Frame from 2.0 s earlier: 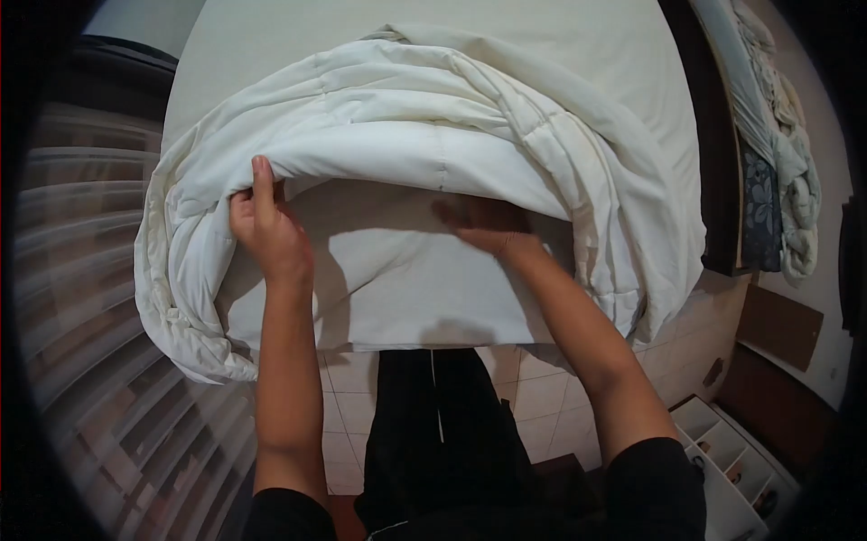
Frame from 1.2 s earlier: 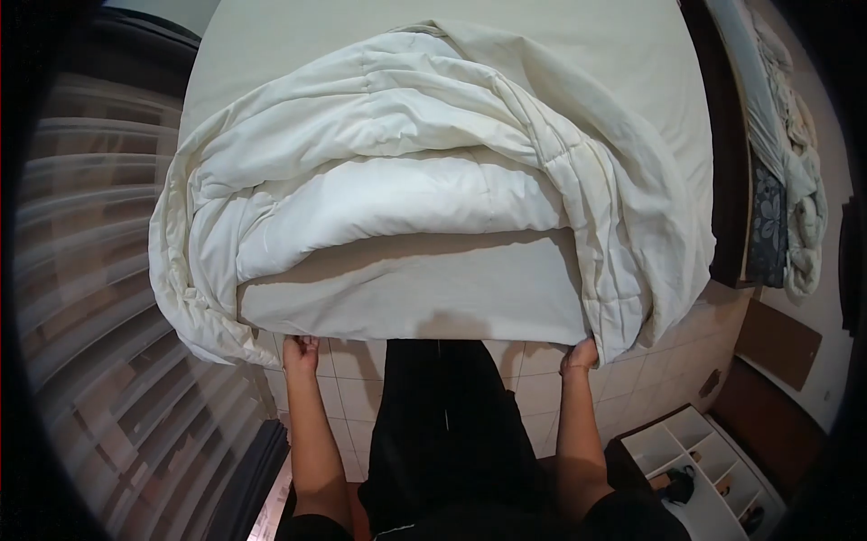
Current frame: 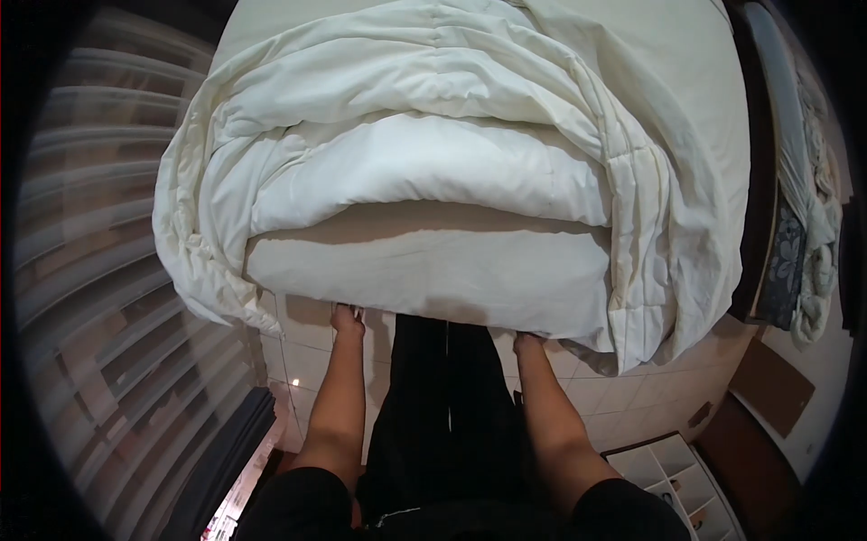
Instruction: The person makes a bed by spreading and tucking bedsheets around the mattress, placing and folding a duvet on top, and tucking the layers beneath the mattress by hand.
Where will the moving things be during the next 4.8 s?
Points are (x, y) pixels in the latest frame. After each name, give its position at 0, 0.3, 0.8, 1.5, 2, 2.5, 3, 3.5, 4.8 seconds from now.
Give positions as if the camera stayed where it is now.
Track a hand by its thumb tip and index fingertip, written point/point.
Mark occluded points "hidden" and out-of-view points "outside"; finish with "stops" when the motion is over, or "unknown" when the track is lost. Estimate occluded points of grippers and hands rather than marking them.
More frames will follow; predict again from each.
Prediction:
white quilted duvet: (413, 122) (413, 122) (413, 122) (413, 122) (413, 122) (413, 122) (413, 122) (649, 265) (744, 91)
cream flat sheet: (433, 270) (434, 314) (451, 273) (464, 118) (464, 118) (464, 118) (464, 118) (464, 118) (791, 215)
white bottom sheet: (635, 406) (635, 406) (635, 406) (368, 241) (446, 270) (499, 287) (507, 297) (485, 276) (666, 283)
left hand: (336, 296)/(345, 288) (275, 349)/(300, 323) (110, 230)/(121, 211) (449, 253)/(445, 235) (533, 328)/(552, 307) (567, 377)/(582, 369) (552, 395)/(556, 388) (682, 326)/(671, 302) (812, 221)/(825, 222)
right hand: (546, 320)/(536, 313) (591, 377)/(570, 357) (788, 326)/(776, 295) (587, 245)/(601, 228) (596, 240)/(605, 221) (679, 295)/(685, 283) (695, 323)/(706, 314) (708, 302)/(707, 302) (742, 291)/(738, 290)

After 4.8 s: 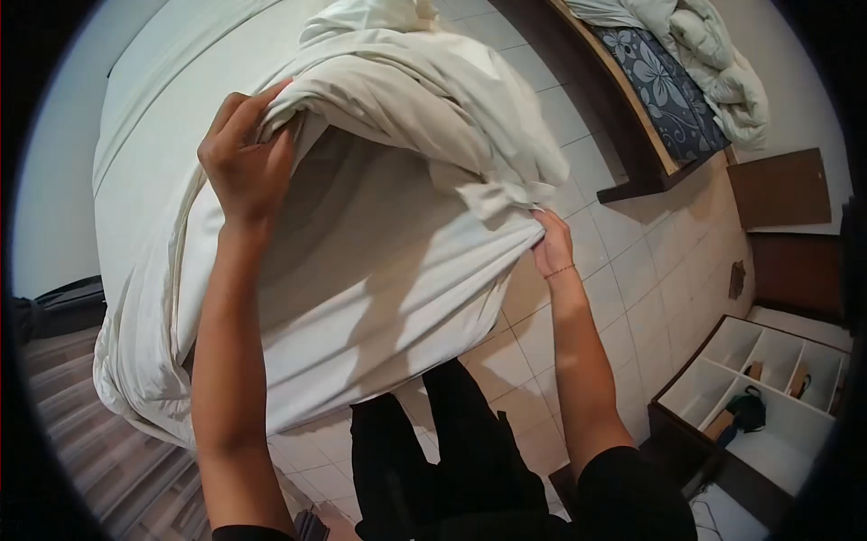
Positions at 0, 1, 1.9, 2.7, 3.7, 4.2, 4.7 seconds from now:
white quilted duvet: (373, 20) (276, 283) stops
cream flat sheet: (373, 108) (257, 249) (257, 249) (257, 249) (202, 328) (321, 393) (317, 392)
white bottom sheet: (379, 311) (420, 328) (388, 358) (327, 374) (258, 398) hidden hidden
left hand: (291, 124)/(298, 84) (328, 269)/(324, 234) (318, 430)/(321, 433) (298, 393)/(304, 384) (155, 430)/(151, 423) (213, 460)/(226, 445) (242, 506)/(255, 505)
right hand: (522, 215)/(517, 218) (512, 263)/(500, 268) (552, 327)/(549, 325) (333, 406)/(337, 398) (362, 291)/(342, 255) (495, 480)/(495, 477) (552, 284)/(551, 283)

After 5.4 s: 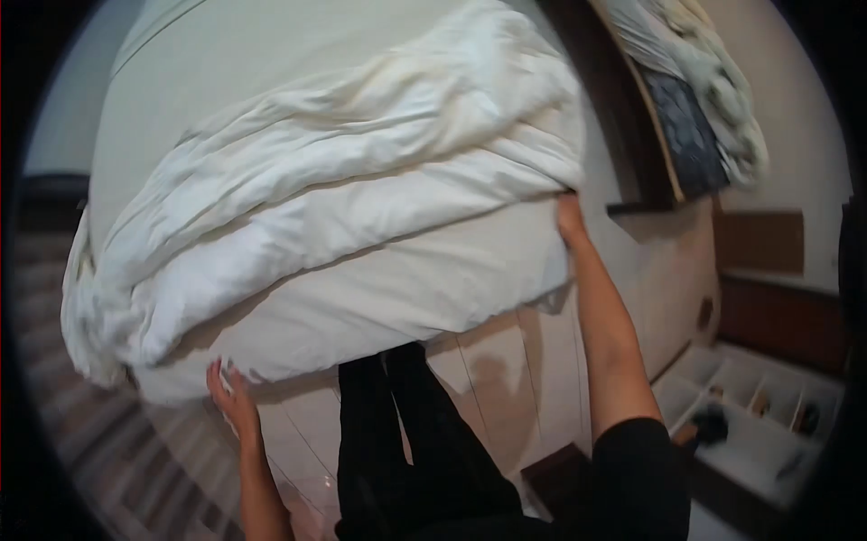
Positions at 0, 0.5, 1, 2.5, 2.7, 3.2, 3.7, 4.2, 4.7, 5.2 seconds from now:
white quilted duvet: (332, 189) (332, 189) (332, 189) (332, 189) (332, 189) (332, 189) (332, 189) (286, 220) (303, 472) (327, 396)
cream top sheet: (257, 54) (257, 54) (257, 54) (257, 54) (257, 54) (257, 54) (257, 54) (257, 54) (305, 229) (320, 213)
cream flat sheet: (393, 291) (259, 345) (192, 380) (210, 371) (228, 366) (274, 352) outside stops
left hand: (230, 371)/(219, 359) (168, 344)/(154, 335) (142, 372)/(157, 368) (190, 417)/(198, 420) (187, 402)/(194, 401) (210, 403)/(214, 403) (189, 403)/(193, 407) (112, 299)/(98, 272) (209, 488)/(205, 491) (172, 434)/(192, 434)
right hand: (569, 196)/(569, 192) (428, 265)/(435, 232) (214, 318)/(214, 295) (200, 349)/(206, 335) (197, 416)/(199, 412) (409, 344)/(401, 354) (438, 378)/(444, 388) (475, 134)/(451, 103) (537, 439)/(544, 425) (573, 308)/(556, 316)

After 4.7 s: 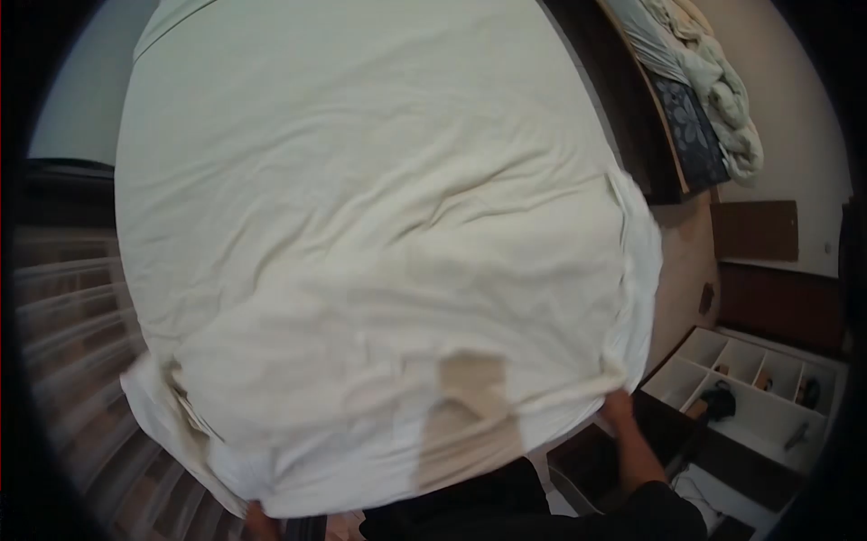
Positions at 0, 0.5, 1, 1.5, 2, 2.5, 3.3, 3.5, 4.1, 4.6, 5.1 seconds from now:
white quilted duvet: (366, 467) (380, 388) hidden hidden hidden hidden hidden hidden hidden hidden hidden
cream top sheet: (379, 216) (380, 203) (358, 168) (326, 191) (304, 182) (275, 215) (351, 160) (351, 160) (377, 147) (388, 132) (416, 139)
left hand: (265, 500)/(260, 503) (215, 445)/(236, 443) (194, 402)/(216, 411) (211, 464)/(220, 462) (202, 413)/(212, 408) (175, 426)/(180, 424) (165, 334)/(147, 323) (318, 248)/(298, 214) (629, 257)/(622, 238) (618, 265)/(605, 256) (601, 266)/(594, 266)
right hand: (595, 401)/(599, 388) (615, 285)/(599, 293) (611, 260)/(607, 265) (639, 256)/(639, 259) (197, 261)/(194, 255) (211, 419)/(201, 410) (511, 284)/(535, 274) (408, 240)/(412, 211) (583, 272)/(576, 270) (568, 273)/(567, 280) (600, 157)/(592, 153)

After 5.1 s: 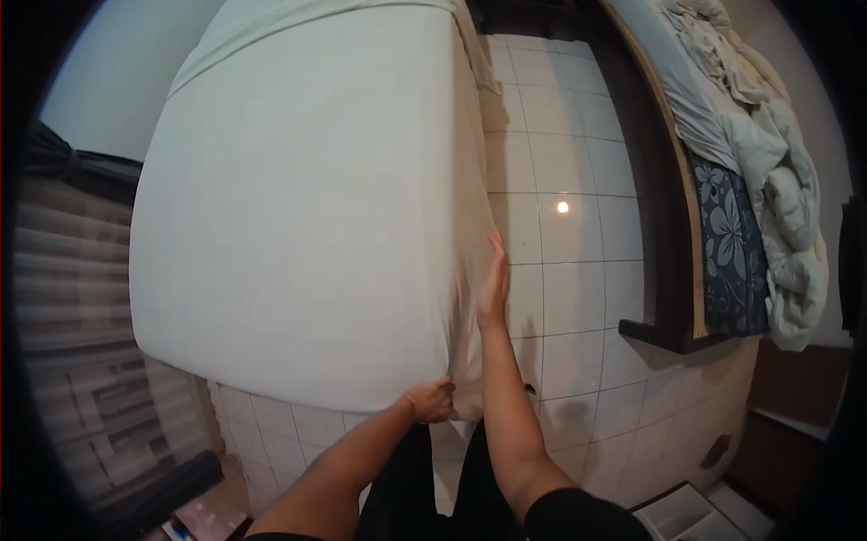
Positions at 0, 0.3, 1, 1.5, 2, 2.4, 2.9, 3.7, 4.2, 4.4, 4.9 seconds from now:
cream top sheet: (312, 216) (314, 225) (310, 192) (347, 157) stops
cream flat sheet: (271, 16) (271, 16) (271, 16) (271, 16) outside outside outside outside outside outside outside
left hand: (443, 410)/(435, 406) (440, 410)/(433, 406) (449, 421)/(440, 417) (384, 87)/(371, 76) (447, 6)/(430, 5) (456, 8)/(443, 6) (459, 21)/(460, 24) (396, 5)/(383, 7) (413, 13)/(396, 12) (429, 13)/(413, 11) (465, 23)/(449, 26)
right hand: (498, 274)/(501, 264) (431, 337)/(442, 313) (530, 279)/(526, 267) (378, 54)/(369, 44) outside/(466, 3) outside outside outside outside outside outside/(455, 6)

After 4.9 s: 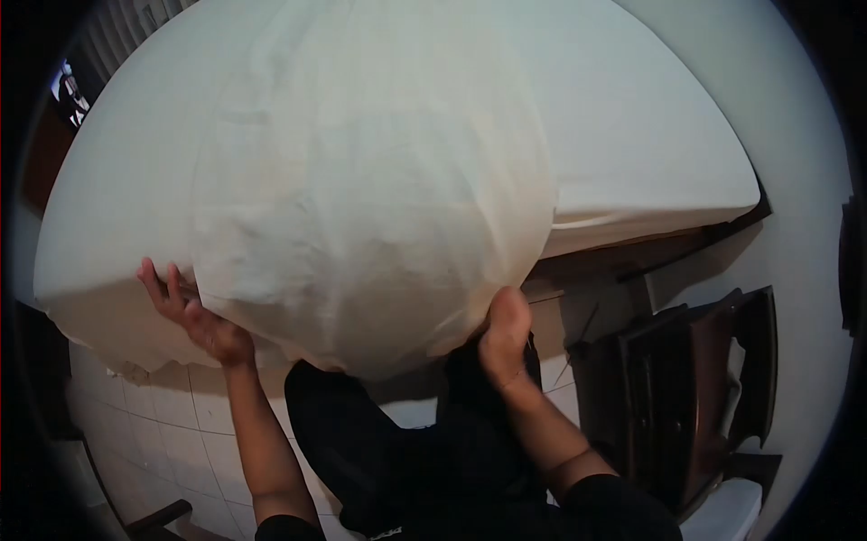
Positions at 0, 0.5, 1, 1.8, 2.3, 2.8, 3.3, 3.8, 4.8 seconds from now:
cream flat sheet: (373, 203) (387, 219) (400, 205) (400, 205) (400, 205) (400, 205) (373, 222) (366, 261) (385, 267)
white bottom sheet: (637, 135) (637, 135) (627, 155) (616, 182) (616, 171) (641, 155) (654, 160) stops
left hand: (199, 320)/(171, 273) (261, 306)/(265, 299) (240, 358)/(217, 339) (513, 294)/(510, 273) (513, 284)/(495, 235) (511, 300)/(503, 271) (181, 314)/(175, 294) (195, 298)/(205, 292) (342, 382)/(323, 351)
right hand: (505, 294)/(484, 288) (513, 262)/(498, 272) (526, 252)/(513, 266) (523, 262)/(529, 268) (503, 262)/(504, 239) (543, 256)/(545, 240) (537, 265)/(527, 245) (539, 248)/(510, 253) (467, 387)/(463, 336)

